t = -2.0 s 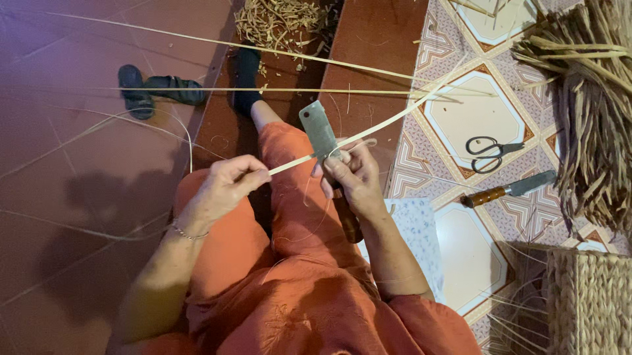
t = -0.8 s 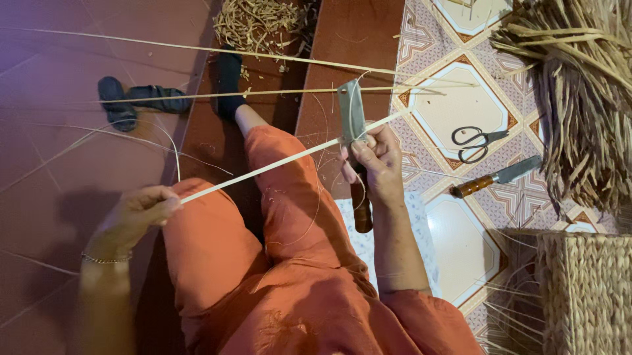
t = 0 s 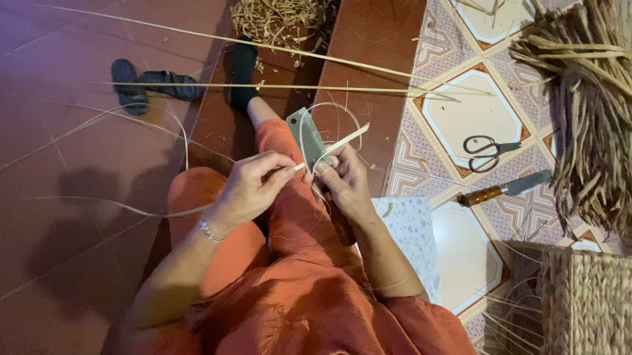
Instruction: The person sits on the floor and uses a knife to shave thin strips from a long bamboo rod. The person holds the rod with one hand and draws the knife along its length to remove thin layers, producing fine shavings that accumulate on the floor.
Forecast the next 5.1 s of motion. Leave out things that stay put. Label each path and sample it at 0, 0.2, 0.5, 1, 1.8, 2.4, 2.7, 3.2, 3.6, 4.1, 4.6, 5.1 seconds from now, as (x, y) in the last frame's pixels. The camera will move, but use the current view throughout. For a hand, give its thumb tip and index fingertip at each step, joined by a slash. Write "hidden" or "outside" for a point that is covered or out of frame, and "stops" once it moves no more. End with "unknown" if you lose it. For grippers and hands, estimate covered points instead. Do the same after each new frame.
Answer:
cleaver knife with wooden handle: (318, 163) (317, 167) (380, 149) (377, 188) (434, 179) (471, 174) (412, 171) (360, 160) (334, 152) (293, 160) (263, 140) (271, 139)
long thin bamboo strip: (298, 168) (294, 170) (265, 170) (252, 150) (270, 153) (259, 155) (266, 160) (268, 164) (296, 190) (251, 190) (233, 157) (245, 161)
left hand: (288, 173)/(290, 169) (286, 171)/(286, 171) (256, 175)/(259, 176) (242, 158)/(246, 155) (257, 162)/(264, 160) (252, 162)/(253, 160) (260, 165)/(259, 164) (283, 175)/(274, 165) (320, 199)/(299, 185) (277, 203)/(262, 199) (246, 183)/(246, 184) (259, 184)/(258, 178)
right hand: (325, 163)/(327, 158) (324, 166)/(324, 162) (386, 135)/(386, 140) (378, 131)/(364, 138) (365, 147)/(365, 148) (413, 161)/(413, 163) (384, 169)/(381, 167) (349, 144)/(336, 139) (353, 121)/(314, 117) (372, 86)/(377, 78) (366, 156)/(369, 156) (443, 119)/(409, 113)

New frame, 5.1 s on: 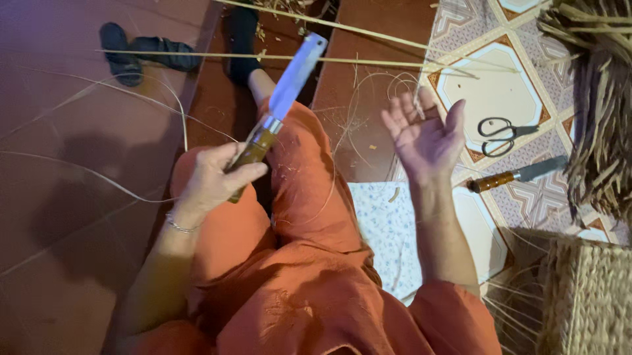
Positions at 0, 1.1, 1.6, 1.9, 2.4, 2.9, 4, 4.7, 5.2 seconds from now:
cleaver knife with wooden handle: (275, 120) (342, 151) (349, 165) (345, 172) (349, 195) (351, 212) (341, 214) (350, 201) (346, 200)
long thin bamboo strip: (247, 143) (288, 139) (313, 144) (311, 148) (305, 179) (309, 198) (314, 206) (313, 194) (315, 192)
left hand: (261, 169)/(260, 161) (281, 143)/(277, 141) (307, 149)/(306, 145) (306, 153)/(308, 145) (314, 184)/(311, 177) (314, 206)/(309, 197) (316, 212)/(312, 203) (300, 195)/(299, 195) (306, 194)/(304, 193)
right hand: (462, 101)/(425, 95) (357, 144)/(324, 120) (369, 158)/(329, 138) (365, 164)/(330, 145) (367, 190)/(325, 175) (369, 210)/(330, 207) (359, 215)/(338, 215) (367, 205)/(318, 188) (360, 198)/(314, 184)

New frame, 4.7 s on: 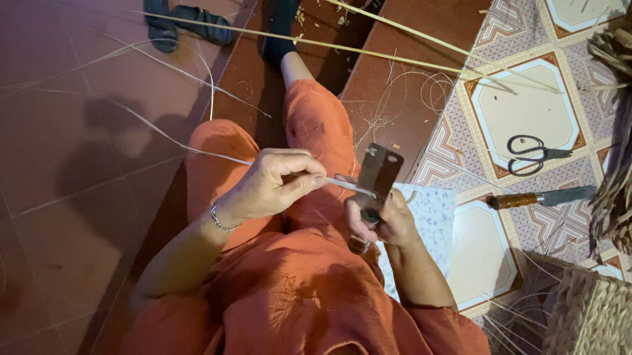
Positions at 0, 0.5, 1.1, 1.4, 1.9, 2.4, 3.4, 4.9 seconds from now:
cleaver knife with wooden handle: (371, 195) (367, 193) (350, 209) (359, 306) (404, 227) (445, 155) (447, 123) (385, 91)
long thin bamboo strip: (336, 182) (337, 180) (247, 170) (259, 221) (250, 235) (332, 218) (325, 145) (316, 107)
left hand: (323, 180)/(322, 180) (329, 181)/(326, 179) (316, 205)/(316, 203) (283, 302)/(296, 278) (293, 310)/(286, 279) (313, 219)/(285, 214) (319, 151)/(313, 149) (307, 106)/(304, 107)
right hand: (389, 201)/(340, 178) (383, 193)/(337, 173) (373, 233)/(339, 215) (370, 311)/(343, 307) (392, 324)/(363, 335) (462, 172)/(422, 156) (464, 115)/(433, 95) (393, 68)/(369, 70)

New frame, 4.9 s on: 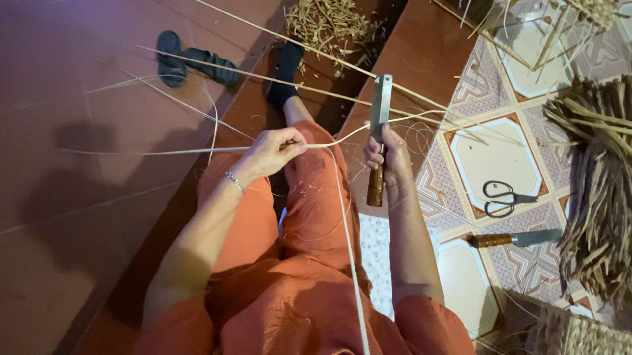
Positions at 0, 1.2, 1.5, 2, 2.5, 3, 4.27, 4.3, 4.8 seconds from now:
cleaver knife with wooden handle: (378, 136) (354, 153) (352, 163) (342, 239) (387, 209) (431, 179) (385, 166) (387, 164) (385, 142)
long thin bamboo strip: (318, 146) (342, 142) (344, 156) (331, 253) (205, 252) (322, 201) (325, 157) (324, 156) (328, 146)
left hand: (310, 145)/(306, 145) (332, 143)/(334, 139) (336, 157)/(338, 155) (316, 245)/(311, 240) (243, 299)/(260, 281) (271, 185)/(278, 186) (284, 155)/(285, 154) (285, 154)/(287, 154) (309, 145)/(312, 147)
right hand: (387, 118)/(365, 118) (367, 150)/(343, 138) (362, 166)/(343, 158) (359, 251)/(326, 243) (351, 316)/(313, 311) (450, 188)/(420, 170) (400, 167)/(371, 157) (401, 166)/(372, 155) (397, 137)/(376, 127)

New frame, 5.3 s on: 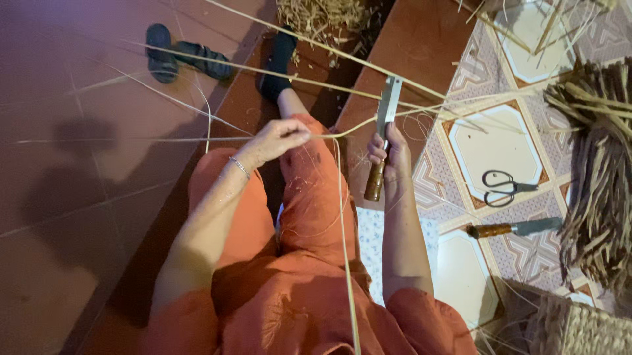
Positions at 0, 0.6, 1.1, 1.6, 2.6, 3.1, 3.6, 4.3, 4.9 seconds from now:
cleaver knife with wooden handle: (383, 133) (379, 139) (352, 158) (294, 308) (435, 156) (418, 125) (440, 144) (377, 142) (364, 129)
long thin bamboo strip: (322, 136) (328, 126) (340, 155) (317, 304) (313, 180) (320, 158) (319, 143) stops
left hand: (318, 134)/(321, 132) (325, 125)/(325, 122) (329, 151)/(329, 148) (261, 286)/(262, 271) (272, 172)/(272, 169) (300, 157)/(301, 156) (306, 144)/(306, 143) (293, 146)/(294, 136) (316, 142)/(318, 142)
right hand: (392, 109)/(376, 107) (394, 128)/(368, 116) (362, 163)/(342, 157) (351, 314)/(315, 307) (459, 157)/(414, 141) (435, 118)/(407, 109) (458, 136)/(419, 109) (393, 138)/(361, 136) (371, 113)/(346, 116)

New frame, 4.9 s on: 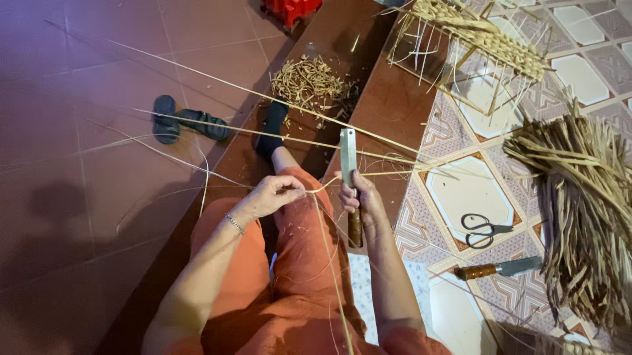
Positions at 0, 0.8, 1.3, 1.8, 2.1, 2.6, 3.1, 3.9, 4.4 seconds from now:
cleaver knife with wooden handle: (350, 179) (368, 175) (325, 188) (329, 200) (330, 199) (330, 221) (391, 216) (331, 214) (336, 219)
long thin bamboo strip: (312, 191) (298, 170) (310, 175) (317, 187) (310, 186) (302, 166) (293, 164) (316, 194) (319, 207)
left hand: (308, 192)/(309, 192) (295, 169)/(295, 166) (299, 178)/(299, 175) (306, 193)/(307, 189) (298, 192)/(298, 188) (297, 172)/(295, 174) (285, 173)/(286, 172) (305, 203)/(303, 196) (308, 213)/(309, 209)
right hand: (355, 165)/(333, 168) (376, 158)/(353, 153) (334, 181)/(318, 184) (340, 194)/(314, 186) (345, 190)/(320, 182) (316, 226)/(312, 206) (399, 213)/(374, 196) (348, 197)/(317, 190) (348, 212)/(316, 201)

